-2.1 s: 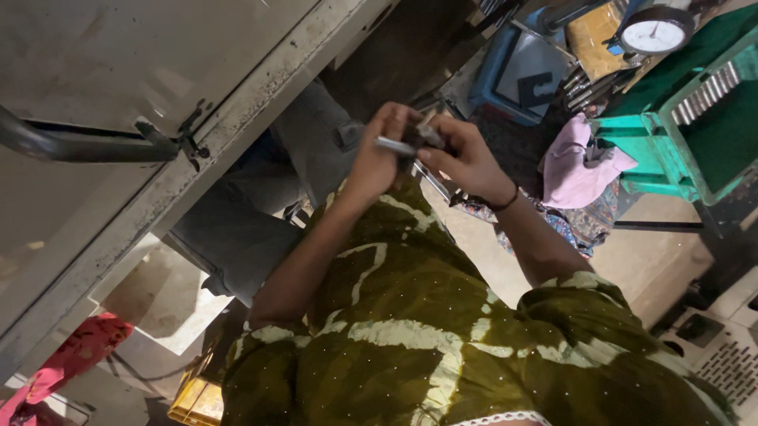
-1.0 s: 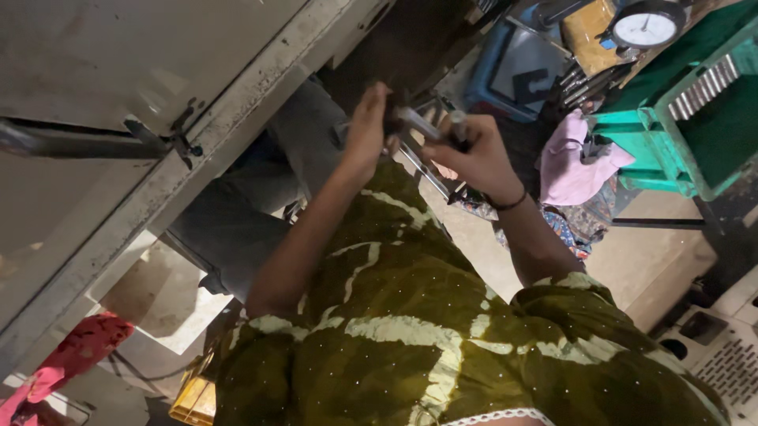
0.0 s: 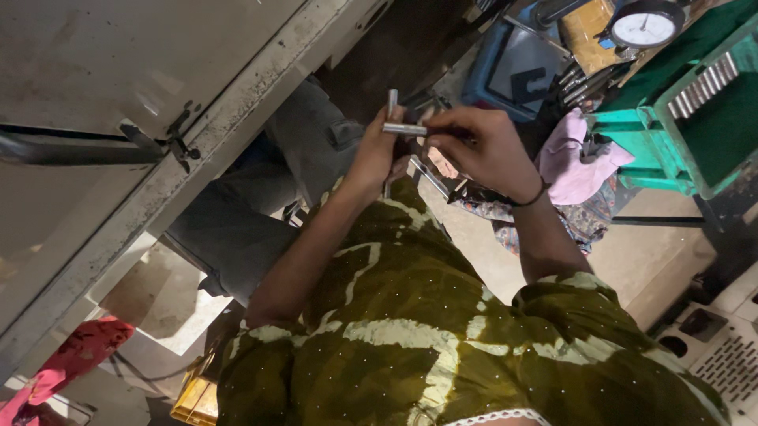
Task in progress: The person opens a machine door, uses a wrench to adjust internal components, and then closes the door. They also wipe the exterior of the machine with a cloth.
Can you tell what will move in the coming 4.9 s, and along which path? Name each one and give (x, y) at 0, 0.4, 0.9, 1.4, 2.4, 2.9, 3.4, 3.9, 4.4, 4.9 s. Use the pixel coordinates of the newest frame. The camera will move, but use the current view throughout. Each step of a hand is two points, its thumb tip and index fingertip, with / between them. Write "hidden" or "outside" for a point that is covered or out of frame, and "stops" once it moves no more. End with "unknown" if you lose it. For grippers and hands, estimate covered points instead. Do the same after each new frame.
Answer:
steel rod with machined end: (390, 142) (392, 130) (393, 132) (376, 142) (413, 134) (511, 122) hidden hidden hidden hidden
steel rod with machined end: (432, 133) (426, 148) (429, 151) (455, 136) (424, 133) (522, 123) hidden hidden hidden hidden
small dark snap gauge: (405, 141) (410, 144) (411, 144) (394, 133) (405, 140) (409, 142) (392, 157) (388, 154) (393, 151) (458, 116)
left hand: (397, 109)/(412, 119) (406, 111)/(414, 117) (406, 121)/(411, 123) (383, 108)/(394, 115) (394, 114)/(421, 113) (361, 126)/(392, 132) (353, 134)/(378, 145) (352, 134)/(375, 145) (355, 129)/(378, 138) (428, 101)/(450, 96)
right hand: (430, 143)/(429, 125) (426, 151)/(427, 147) (419, 166)/(430, 162) (422, 147)/(440, 147) (420, 128)/(412, 141) (515, 128)/(504, 124) outside (548, 23)/(552, 14) (562, 15)/(561, 14) (450, 126)/(452, 116)

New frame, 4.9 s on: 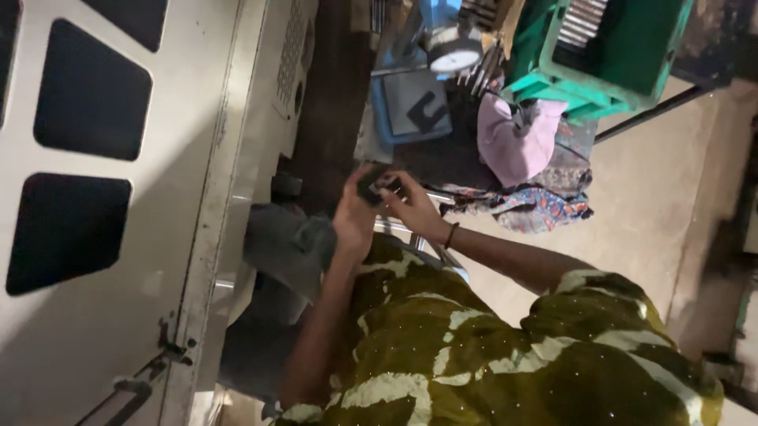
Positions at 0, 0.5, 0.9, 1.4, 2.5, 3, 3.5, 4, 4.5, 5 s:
small dark snap gauge: (378, 186) (447, 103) (464, 99) (444, 77) (445, 63) stops
flat black U-shaped gauge: (428, 111) (428, 111) (428, 111) (439, 91) (432, 69) (432, 69) hidden hidden hidden hidden
light pink cloth: (519, 140) (519, 140) (519, 140) (519, 140) (519, 140) (418, 161) (240, 298) (196, 383) outside outside
left hand: (346, 189)/(367, 169) (326, 182)/(355, 163) (319, 199)/(342, 179) (320, 202)/(344, 183) (318, 199)/(340, 181) (326, 203)/(341, 175) (316, 280)/(299, 243) (290, 327)/(258, 321) (234, 425)/outside outside/(174, 425)
right hand: (383, 190)/(382, 180) (451, 111)/(454, 121) (458, 101)/(475, 92) (440, 104)/(441, 84) (497, 128)/(519, 106) (444, 140)/(434, 138) (241, 293)/(199, 268) (249, 415)/(209, 418) outside (237, 394)/(214, 388)

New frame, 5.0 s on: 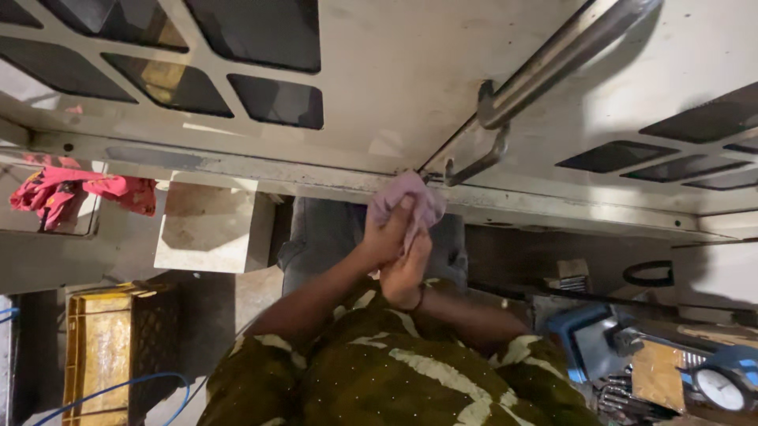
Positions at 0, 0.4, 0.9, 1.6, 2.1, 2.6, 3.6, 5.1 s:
light pink cloth: (407, 205) (417, 227) (401, 203) (411, 219) (401, 215) (371, 214) (445, 216) (429, 236)
left hand: (413, 195)/(424, 197) (397, 195)/(423, 196) (404, 198)/(389, 161) (430, 242)/(423, 193) (440, 320)/(464, 261) (407, 242)/(410, 206) (439, 259)/(428, 206) (415, 237)/(419, 219)
right hand: (422, 238)/(401, 211) (379, 225)/(395, 210) (429, 229)/(433, 211) (413, 238)/(399, 216) (408, 237)/(393, 212) (362, 205)/(348, 180) (440, 212)/(436, 181) (418, 250)/(423, 208)

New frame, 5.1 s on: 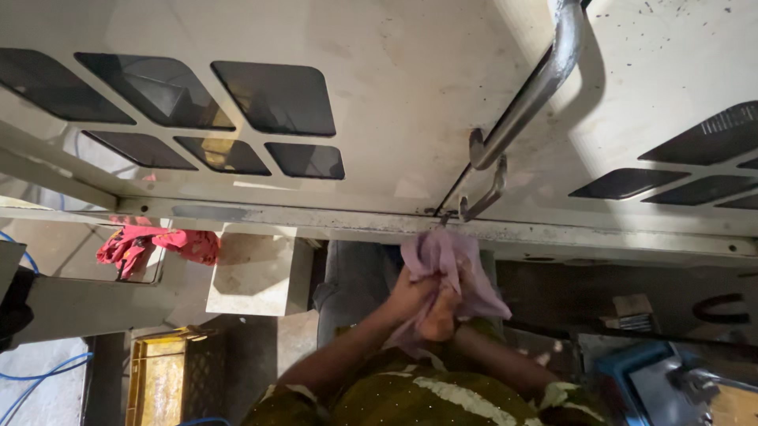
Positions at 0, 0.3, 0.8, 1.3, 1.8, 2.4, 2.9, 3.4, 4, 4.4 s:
light pink cloth: (448, 275) (425, 249) (395, 271) (411, 264) (538, 313) outside outside stops
left hand: (437, 277)/(440, 258) (417, 256)/(413, 238) (411, 258)/(405, 233) (430, 278)/(429, 248) (498, 317)/(521, 333) outside/(617, 406) (617, 408)/(624, 393) (599, 395)/(605, 388) (601, 402)/(603, 397) (587, 399)/(586, 393)
right hand: (438, 289)/(441, 247) (407, 301)/(416, 249) (415, 264)/(400, 255) (431, 268)/(427, 242) (550, 332)/(544, 311) outside outside outside outside (640, 419)/(640, 417)

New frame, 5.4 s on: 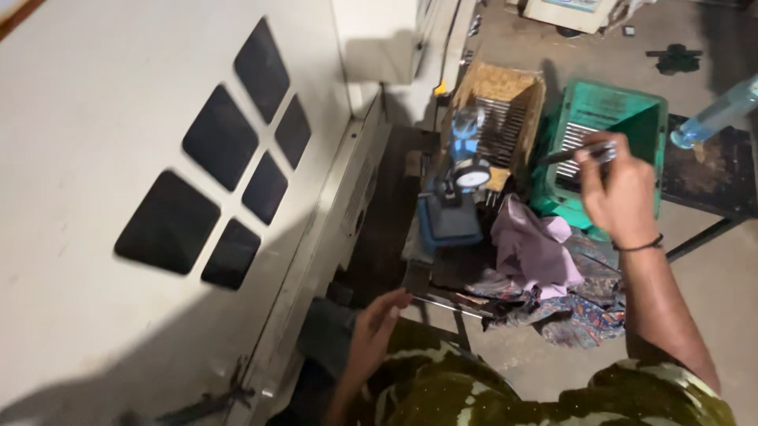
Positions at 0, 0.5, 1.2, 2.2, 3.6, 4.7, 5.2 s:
steel rod with stepped tip: (574, 153) outside outside outside outside outside outside
steel rod with stepped tip: (586, 159) outside outside outside outside outside outside
left hand: (395, 307)/(402, 293) outside outside outside outside outside outside
right hand: (583, 156)/(591, 149) outside outside outside outside outside outside

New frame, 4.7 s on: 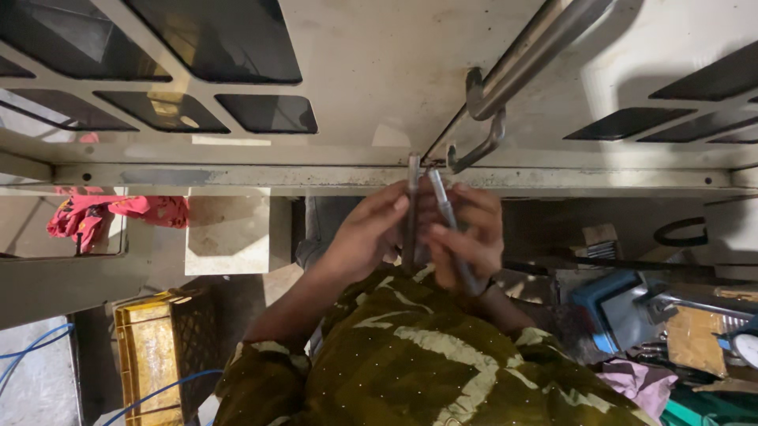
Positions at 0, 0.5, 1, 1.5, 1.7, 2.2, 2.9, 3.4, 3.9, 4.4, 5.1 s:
steel rod with stepped tip: (411, 213) (395, 207) (399, 214) (405, 234) (389, 215) (385, 218) (403, 238) (406, 232) (415, 230) (411, 227) (413, 234)
steel rod with stepped tip: (452, 231) (476, 205) (474, 223) (474, 211) (475, 224) (470, 220) (454, 217) (454, 207) (457, 202) (453, 200) (453, 206)
left hand: (402, 196)/(432, 182) (410, 211)/(408, 190) (438, 220)/(438, 198) (423, 235)/(437, 208) (420, 224)/(428, 203) (411, 228)/(412, 196) (408, 223)/(407, 218) (406, 222)/(410, 211) (410, 213)/(413, 186) (413, 212)/(418, 205) (415, 217)/(422, 211)
right hand: (428, 237)/(435, 235) (513, 206)/(491, 204) (483, 234)/(470, 222) (488, 206)/(463, 206) (468, 234)/(454, 223) (479, 223)/(460, 215) (432, 237)/(438, 219) (430, 224)/(434, 207) (436, 223)/(441, 201) (435, 221)/(438, 199) (435, 227)/(438, 208)

